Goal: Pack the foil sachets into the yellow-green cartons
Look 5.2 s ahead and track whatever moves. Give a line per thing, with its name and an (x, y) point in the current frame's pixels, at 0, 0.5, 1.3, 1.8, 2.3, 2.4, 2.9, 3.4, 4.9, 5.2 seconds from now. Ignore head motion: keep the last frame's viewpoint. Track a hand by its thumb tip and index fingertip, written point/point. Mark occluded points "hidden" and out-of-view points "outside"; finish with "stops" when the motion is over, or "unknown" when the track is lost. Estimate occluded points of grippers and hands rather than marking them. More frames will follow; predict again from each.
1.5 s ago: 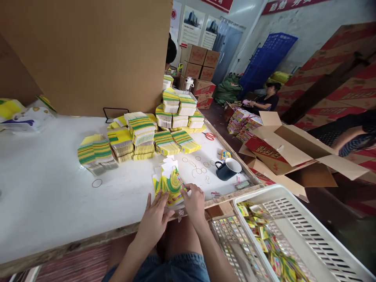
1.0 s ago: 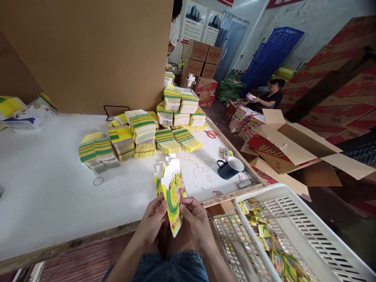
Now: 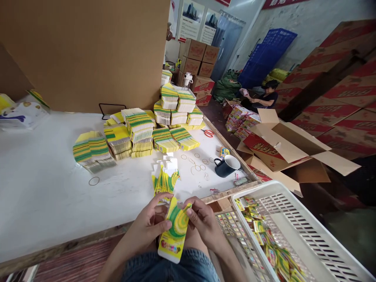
yellow-green carton: (176, 228) (178, 227) (204, 206) (243, 183) stops
yellow-green carton: (171, 177) (171, 177) (171, 177) (176, 182) (178, 204) (178, 206) (180, 203) (184, 216) (187, 223) (210, 223)
left hand: (174, 222)/(172, 198) (176, 221)/(177, 198) (185, 209)/(178, 188) (172, 206)/(171, 191) (174, 206)/(181, 194) (174, 204)/(180, 195) (180, 202)/(178, 195) (180, 211)/(177, 192) (185, 216)/(187, 195) (198, 220)/(196, 196)
right hand: (187, 209)/(183, 210) (190, 208)/(180, 203) (212, 202)/(212, 198) (181, 188)/(182, 184) (180, 204)/(179, 198) (179, 206)/(178, 198) (184, 204)/(184, 208) (190, 206)/(186, 194) (190, 212)/(189, 202) (217, 212)/(210, 203)

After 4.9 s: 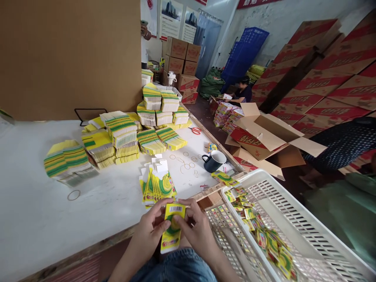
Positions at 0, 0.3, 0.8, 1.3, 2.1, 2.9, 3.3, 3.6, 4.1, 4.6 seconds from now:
yellow-green carton: (224, 179) (224, 179) (228, 176) (275, 204) hidden hidden hidden hidden hidden hidden
yellow-green carton: (173, 226) (194, 223) hidden hidden hidden hidden hidden hidden hidden hidden
yellow-green carton: (164, 182) (164, 182) (164, 182) (164, 182) (161, 186) (157, 194) (169, 191) (158, 210) (159, 207) (162, 233)
left hand: (172, 218)/(174, 197) (185, 221)/(182, 196) (166, 209)/(168, 199) (165, 207)/(166, 198) (153, 199)/(144, 185) (151, 191)/(155, 191) (146, 194)/(143, 186) (156, 207)/(167, 194) (160, 203)/(161, 195) (163, 225)/(164, 202)
right hand: (178, 214)/(177, 204) (204, 209)/(196, 202) (226, 180)/(235, 178) (270, 209)/(289, 215) (171, 185)/(170, 187) (167, 185)/(164, 190) (178, 189)/(179, 189) (170, 202)/(169, 198) (168, 206)/(168, 209) (174, 215)/(170, 205)

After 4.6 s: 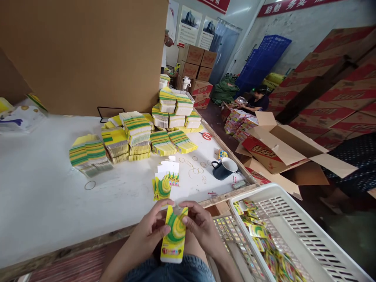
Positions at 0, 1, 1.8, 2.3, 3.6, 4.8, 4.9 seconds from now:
yellow-green carton: (175, 233) (179, 225) (199, 230) hidden hidden hidden hidden
yellow-green carton: hidden (166, 186) (166, 186) (166, 188) (166, 213) (180, 229) (180, 238)
left hand: (173, 225)/(174, 203) (175, 218)/(174, 197) (195, 224)/(194, 199) (167, 208)/(173, 198) (169, 202)/(174, 196) (174, 227)/(174, 202) (176, 234)/(179, 214)
right hand: (184, 217)/(180, 207) (182, 214)/(183, 200) (207, 214)/(205, 211) (174, 193)/(174, 189) (173, 212)/(173, 208) (188, 217)/(185, 204) (188, 218)/(184, 217)

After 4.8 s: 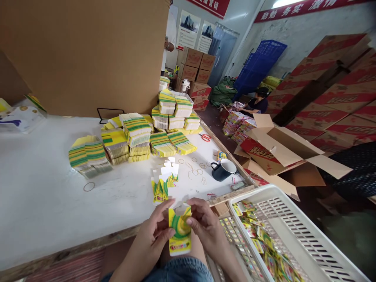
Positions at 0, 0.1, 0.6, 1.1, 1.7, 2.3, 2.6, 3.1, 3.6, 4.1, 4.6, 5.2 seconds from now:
yellow-green carton: (180, 230) (180, 239) (178, 234) (179, 233) (276, 226) hidden hidden hidden hidden hidden hidden hidden
yellow-green carton: hidden (171, 187) (171, 187) (171, 187) (171, 187) (170, 199) (168, 204) (170, 207) (176, 237) (172, 230) (172, 229) hidden
left hand: (174, 228)/(174, 203) (176, 235)/(179, 215) (176, 230)/(177, 207) (177, 226)/(177, 203) (170, 211)/(170, 197) (162, 198)/(168, 189) (163, 202)/(173, 195) (167, 206)/(156, 187) (175, 229)/(173, 198) (173, 224)/(177, 201) (173, 223)/(176, 204) (171, 209)/(175, 197)
right hand: (187, 218)/(185, 205) (187, 218)/(183, 217) (195, 219)/(182, 213) (182, 219)/(181, 205) (192, 194)/(194, 188) (180, 198)/(180, 198) (176, 208)/(176, 205) (176, 211)/(180, 195) (189, 210)/(187, 196) (180, 218)/(180, 204) (178, 216)/(178, 205) (183, 194)/(186, 190)

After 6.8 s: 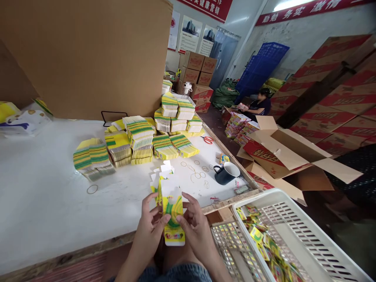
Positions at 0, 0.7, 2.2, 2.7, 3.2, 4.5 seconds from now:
yellow-green carton: (173, 216) (177, 236) hidden hidden hidden hidden
yellow-green carton: hidden (171, 184) (172, 196) (168, 216) (171, 214) (177, 241)
left hand: (169, 211)/(159, 194) (176, 227)/(177, 210) (164, 204)/(165, 193) (162, 225)/(176, 206) (167, 209)/(169, 204) (175, 231)/(179, 214)
right hand: (178, 215)/(182, 196) (192, 215)/(183, 214) (184, 197)/(184, 192) (179, 216)/(177, 213) (175, 222)/(174, 228) (181, 229)/(179, 214)

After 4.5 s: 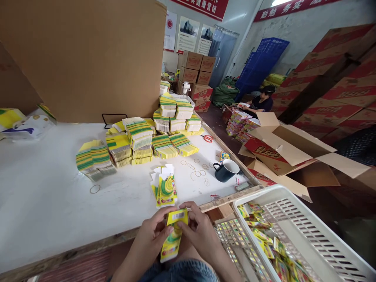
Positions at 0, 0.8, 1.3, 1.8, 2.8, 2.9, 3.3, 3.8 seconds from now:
yellow-green carton: (174, 234) (180, 227) (186, 230) hidden hidden hidden hidden hidden
yellow-green carton: (167, 186) (167, 186) (167, 186) (167, 186) (177, 210) (175, 217) (172, 213) (178, 221)
left hand: (174, 226)/(178, 210) (181, 220)/(185, 205) (187, 224)/(188, 207) (172, 209)/(174, 197) (165, 207)/(177, 203) (166, 214)/(179, 208) (170, 207)/(177, 203) (172, 219)/(167, 197)
right hand: (180, 224)/(178, 210) (186, 218)/(187, 205) (194, 214)/(191, 208) (186, 196)/(188, 190) (179, 213)/(171, 212) (179, 215)/(169, 214) (179, 219)/(175, 215) (186, 215)/(185, 200)

